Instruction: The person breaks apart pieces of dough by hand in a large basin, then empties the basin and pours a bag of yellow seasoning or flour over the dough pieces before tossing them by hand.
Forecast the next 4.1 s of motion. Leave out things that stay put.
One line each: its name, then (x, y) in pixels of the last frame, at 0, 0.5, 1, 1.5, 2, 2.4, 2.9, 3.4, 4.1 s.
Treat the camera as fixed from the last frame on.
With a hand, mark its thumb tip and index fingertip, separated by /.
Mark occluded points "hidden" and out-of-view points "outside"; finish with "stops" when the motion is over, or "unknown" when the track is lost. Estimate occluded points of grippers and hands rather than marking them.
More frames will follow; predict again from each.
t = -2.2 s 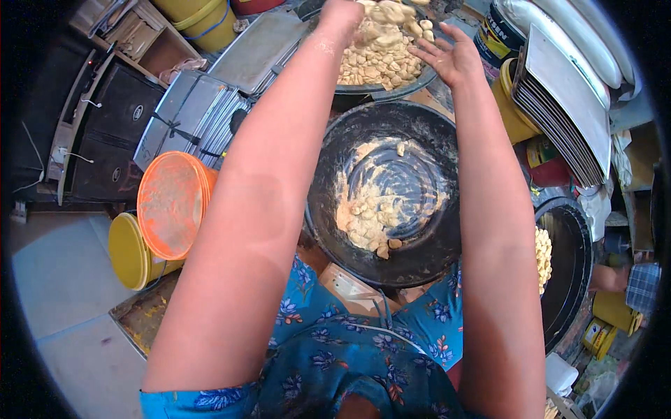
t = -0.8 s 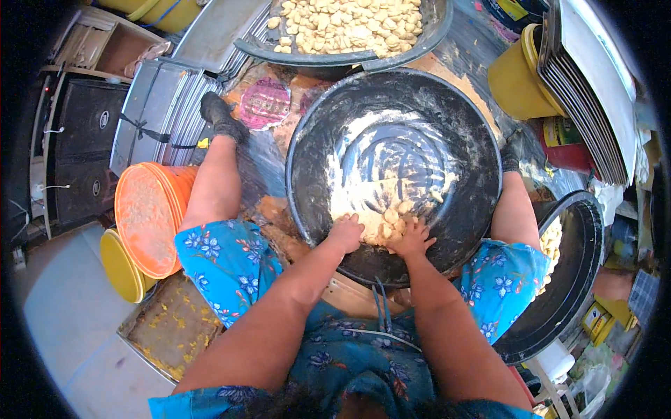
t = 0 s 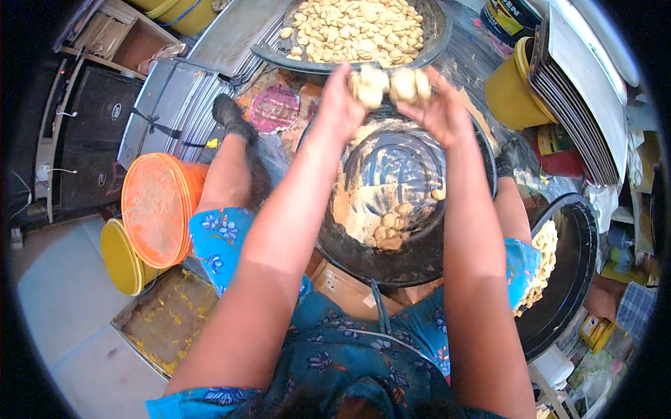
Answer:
handful of dough pieces: (392, 225) (392, 225) (381, 228) (374, 230) (379, 234) (381, 233) (387, 235) (380, 236) hidden
left hand: (351, 69)/(364, 69) (370, 217)/(374, 207) (363, 239)/(368, 232) (358, 237)/(361, 231) (360, 233)/(366, 227) (366, 236)/(372, 230) (370, 243)/(372, 239) (362, 241)/(361, 236) (339, 159)/(337, 136)
right hand: (438, 84)/(426, 78) (420, 187)/(437, 171) (380, 245)/(391, 222) (383, 247)/(384, 231) (391, 238)/(394, 222) (380, 245)/(387, 230) (392, 251)/(399, 241) (398, 247)/(402, 239) (409, 144)/(413, 142)

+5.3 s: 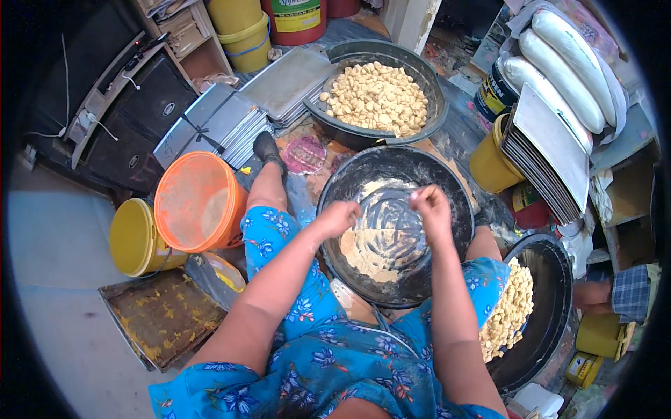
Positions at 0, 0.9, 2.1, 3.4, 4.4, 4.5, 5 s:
flour-dusted black plastic basin: (395, 225) (394, 219) (332, 174) (283, 199) (422, 142) (497, 166) (585, 299)
left hand: (355, 219)/(358, 212) (331, 214)/(323, 212) (225, 237)/(225, 184) (89, 277)/(85, 213) (542, 272)/(556, 127) (622, 287)/(638, 238) (571, 418)/(579, 411)
right hand: (411, 196)/(415, 196) (378, 268)/(384, 249) (450, 214)/(448, 210) (503, 228)/(497, 227) (446, 237)/(436, 230) (471, 244)/(462, 233) (499, 259)/(494, 243)

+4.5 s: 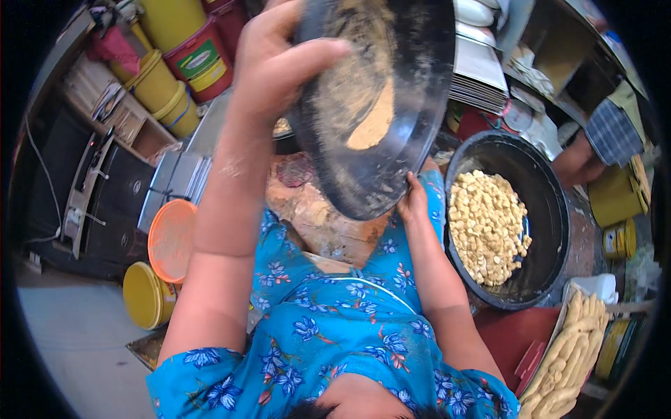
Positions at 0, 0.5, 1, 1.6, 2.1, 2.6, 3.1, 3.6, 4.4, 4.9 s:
flour-dusted black plastic basin: (369, 92) (553, 157) (481, 100) (272, 128) (239, 152) (238, 172) (235, 180) (234, 169) (232, 135) (234, 131)
left hand: (374, 35)/(375, 3) (608, 263)/(617, 252) (577, 151)/(581, 123) (185, 103)/(182, 82) (156, 167)/(164, 161) (155, 187)/(166, 180) (154, 191)/(163, 187) (152, 191)/(160, 185) (173, 167)/(175, 168) (176, 165)/(179, 166)
right hand: (403, 171)/(392, 167) (436, 169)/(424, 159) (419, 163)/(406, 154) (377, 173)/(371, 176) (346, 221)/(351, 203) (321, 234)/(323, 216) (317, 230)/(314, 226) (314, 183)/(315, 192) (480, 158)/(469, 150) (506, 215)/(492, 204)

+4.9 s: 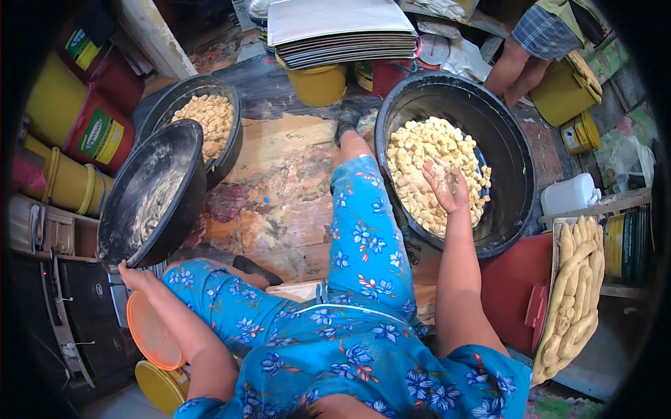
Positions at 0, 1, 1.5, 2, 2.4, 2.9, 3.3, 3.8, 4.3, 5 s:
right hand: (453, 163)/(436, 156) (457, 172)/(451, 165) (461, 200)/(457, 190) (461, 170)/(459, 160) (415, 146)/(413, 142) (413, 202)/(415, 202) (408, 204)/(414, 204) (427, 179)/(425, 181) (427, 193)/(427, 189) (432, 189)/(433, 189)

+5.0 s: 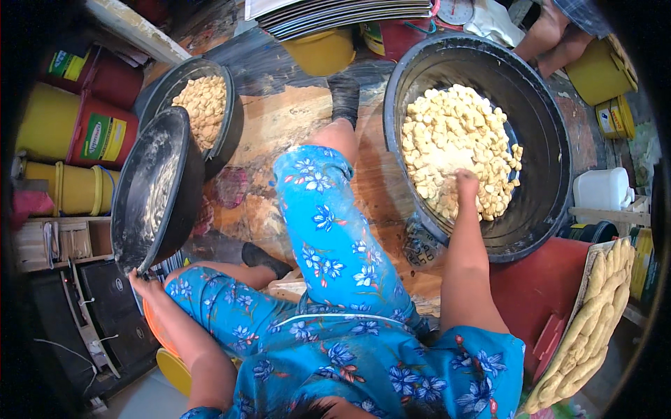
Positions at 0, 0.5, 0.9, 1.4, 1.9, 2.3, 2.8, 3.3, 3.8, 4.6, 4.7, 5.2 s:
flour-dusted black plastic basin: (158, 192) (161, 188) (159, 194) (159, 197) (160, 195) (155, 198) (157, 222) (197, 246) (258, 211) (248, 217) (246, 219) (231, 229)
left hand: (130, 269)/(132, 267) (141, 259)/(143, 260) (140, 262)/(144, 262) (139, 272)/(143, 274) (139, 270)/(144, 271) (140, 271)/(145, 269) (149, 288)/(147, 280) (171, 297)/(157, 275) (224, 246)/(219, 240) (206, 252)/(199, 241) (198, 254)/(191, 241) (199, 249)/(190, 234)
right hand: (454, 168)/(455, 168) (338, 160)/(328, 146) (417, 130)/(421, 119) (444, 186)/(445, 179) (449, 181)/(450, 179) (427, 119)/(428, 115) (296, 167)/(284, 145) (312, 170)/(305, 152) (313, 168)/(307, 150) (308, 173)/(309, 164) (309, 172)/(312, 163) (308, 173)/(304, 154)

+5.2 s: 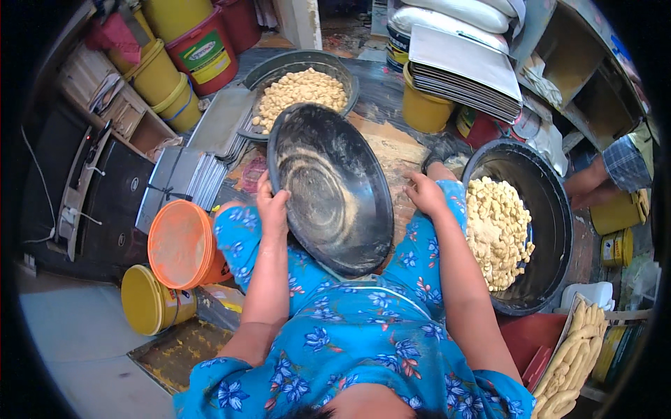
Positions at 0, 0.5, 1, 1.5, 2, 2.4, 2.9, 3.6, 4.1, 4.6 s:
flour-dusted black plastic basin: (328, 192) (309, 154) (327, 98) (391, 139) (371, 181) (372, 183) (386, 176) (391, 169) (369, 176) (369, 176)
left hand: (287, 191)/(286, 175) (257, 179)/(253, 165) (311, 76)/(300, 63) (252, 199)/(251, 192) (249, 220)/(247, 210) (251, 228)/(247, 220) (260, 228)/(256, 220) (269, 230)/(265, 220) (255, 225)/(250, 222) (190, 277)/(193, 275)
right hand: (405, 187)/(406, 173) (314, 257)/(300, 228) (420, 82)/(404, 66) (447, 157)/(436, 145) (380, 228)/(373, 215) (381, 216)/(370, 204) (409, 240)/(399, 230) (417, 236)/(412, 223) (316, 138)/(319, 128) (272, 214)/(273, 209)

